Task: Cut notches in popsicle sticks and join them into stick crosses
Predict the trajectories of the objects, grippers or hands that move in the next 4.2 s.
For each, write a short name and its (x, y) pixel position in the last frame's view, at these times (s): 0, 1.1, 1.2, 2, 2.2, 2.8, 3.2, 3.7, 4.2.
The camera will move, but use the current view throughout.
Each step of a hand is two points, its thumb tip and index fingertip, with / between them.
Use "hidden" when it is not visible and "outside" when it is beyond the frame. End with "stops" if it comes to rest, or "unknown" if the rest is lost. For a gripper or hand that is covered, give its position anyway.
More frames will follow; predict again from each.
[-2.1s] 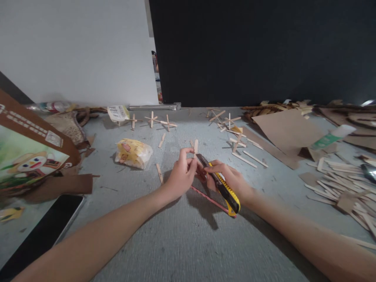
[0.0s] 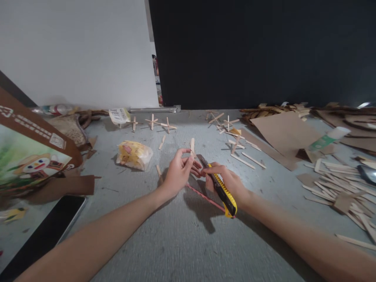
yellow and black utility knife: hidden (229, 163) (229, 164) (226, 189) (225, 188) (223, 187) (223, 187) (223, 185) (227, 182)
wooden popsicle stick: (192, 150) (206, 164) (206, 164) (195, 152) (196, 152) (195, 153) (195, 154) (193, 157) (194, 158)
left hand: (197, 154)/(193, 153) (204, 168)/(203, 173) (206, 167)/(205, 170) (200, 158)/(194, 160) (201, 159)/(195, 160) (202, 160)/(195, 160) (197, 152)/(195, 161) stops

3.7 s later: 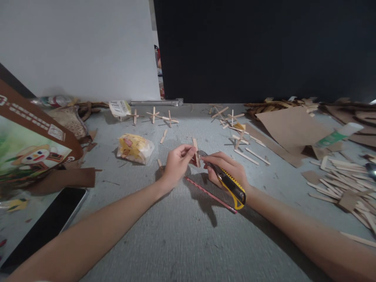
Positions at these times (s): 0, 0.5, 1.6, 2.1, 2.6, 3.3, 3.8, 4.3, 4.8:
yellow and black utility knife: (226, 180) (230, 177) (239, 155) (227, 168) (221, 169) (220, 169) stops
wooden popsicle stick: (196, 151) (196, 152) (200, 168) (204, 166) stops
left hand: (199, 146)/(197, 152) (199, 145)/(198, 154) (197, 163)/(206, 162) (205, 173)/(207, 168) (208, 179)/(208, 167) (207, 179)/(208, 168) (208, 178)/(207, 168) (209, 178)/(205, 168) (209, 175)/(204, 167)
right hand: (209, 167)/(200, 161) (210, 166)/(201, 160) (232, 144)/(232, 145) (223, 171)/(229, 177) (219, 171)/(224, 174) (217, 172)/(224, 172) (216, 173)/(223, 174) stops

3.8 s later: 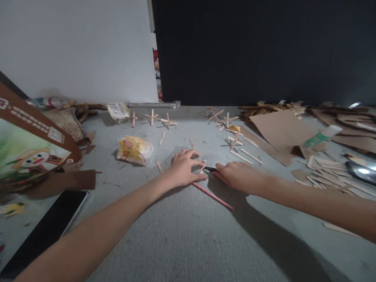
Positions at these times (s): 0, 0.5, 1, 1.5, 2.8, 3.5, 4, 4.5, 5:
yellow and black utility knife: (217, 170) (215, 169) (215, 170) (215, 170) (225, 160) (212, 166) (211, 165) (210, 166) (218, 155)
right hand: (214, 173)/(220, 174) (214, 173)/(219, 174) (213, 173)/(218, 175) (214, 174)/(219, 176) (210, 164)/(220, 168) (203, 173)/(204, 174) (204, 172)/(206, 173) (203, 173)/(210, 175) (207, 158)/(214, 163)

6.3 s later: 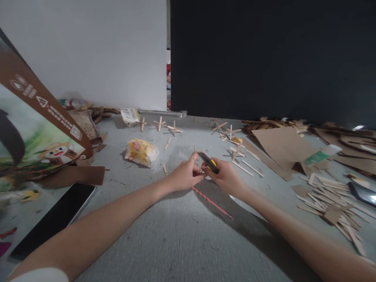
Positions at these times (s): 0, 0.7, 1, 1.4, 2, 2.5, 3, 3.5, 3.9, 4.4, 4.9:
yellow and black utility knife: (213, 166) (225, 157) (225, 159) (223, 163) (217, 162) (217, 163) (218, 161) (223, 160) (223, 160) (226, 161) (226, 166)
wooden popsicle stick: (204, 172) (197, 154) (197, 152) (198, 151) (200, 154) (205, 155) (207, 153) (205, 153) (204, 153) (205, 154) (209, 164)
left hand: (204, 176)/(205, 157) (204, 158)/(198, 148) (205, 158)/(197, 155) (206, 158)/(197, 160) (205, 156)/(201, 161) (205, 158)/(206, 161) (209, 162)/(208, 160) (206, 160)/(205, 155) (207, 160)/(203, 159) (207, 162)/(203, 160) (210, 168)/(209, 167)
right hand: (204, 168)/(206, 172) (211, 155)/(212, 160) (216, 157)/(215, 151) (217, 165)/(214, 158) (216, 164)/(206, 155) (217, 163)/(205, 156) (218, 162)/(207, 154) (222, 160)/(213, 153) (222, 162)/(212, 156) (222, 161)/(214, 153) (216, 164)/(211, 160)

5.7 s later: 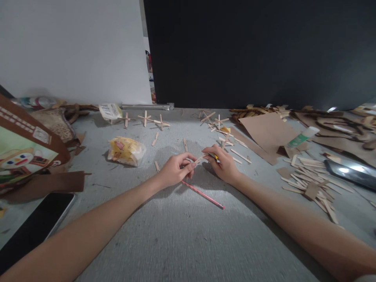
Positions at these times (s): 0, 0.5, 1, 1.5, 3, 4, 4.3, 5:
yellow and black utility knife: (215, 157) (214, 158) (207, 153) (212, 160) (203, 161) stops
wooden popsicle stick: (199, 159) (199, 164) (194, 161) (191, 149) (195, 153) stops
left hand: (200, 164)/(196, 166) (200, 165)/(198, 172) (190, 162)/(192, 167) (201, 156)/(198, 159) (191, 165)/(192, 166) (192, 163)/(192, 167) (190, 166)/(193, 168) (189, 167)/(196, 168)
right hand: (206, 156)/(202, 154) (206, 156)/(201, 157) (201, 157)/(199, 149) (200, 155)/(202, 162) (205, 160)/(192, 156) (205, 161)/(192, 157) (205, 162)/(191, 158) (205, 163)/(191, 159)

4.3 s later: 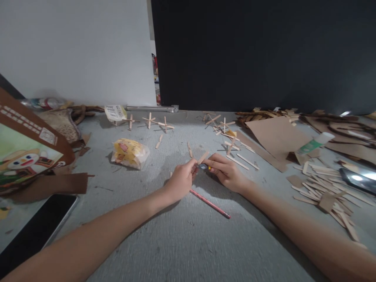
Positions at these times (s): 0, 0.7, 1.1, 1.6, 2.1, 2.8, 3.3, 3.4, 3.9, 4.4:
yellow and black utility knife: (209, 168) (209, 168) (210, 166) (212, 165) (213, 163) (212, 164) (220, 167) (218, 167) (216, 156) (208, 162)
wooden popsicle stick: (201, 159) (201, 160) (200, 159) (203, 158) (204, 154) (202, 155) (202, 166) (201, 167) (200, 164) (198, 169)
left hand: (195, 171)/(199, 173) (194, 172)/(201, 173) (200, 165)/(199, 172) (202, 163)/(200, 170) (200, 160)/(198, 165) (203, 162)/(199, 168) (202, 168)/(196, 178) (200, 167)/(197, 176) (191, 166)/(194, 171) (192, 167)/(194, 172)
right hand: (211, 167)/(196, 162) (210, 168)/(196, 164) (211, 166)/(198, 162) (212, 165)/(199, 162) (213, 164)/(202, 159) (212, 165)/(199, 160) (212, 166)/(207, 161) (214, 166)/(206, 167) (210, 160)/(209, 151) (207, 164)/(206, 165)

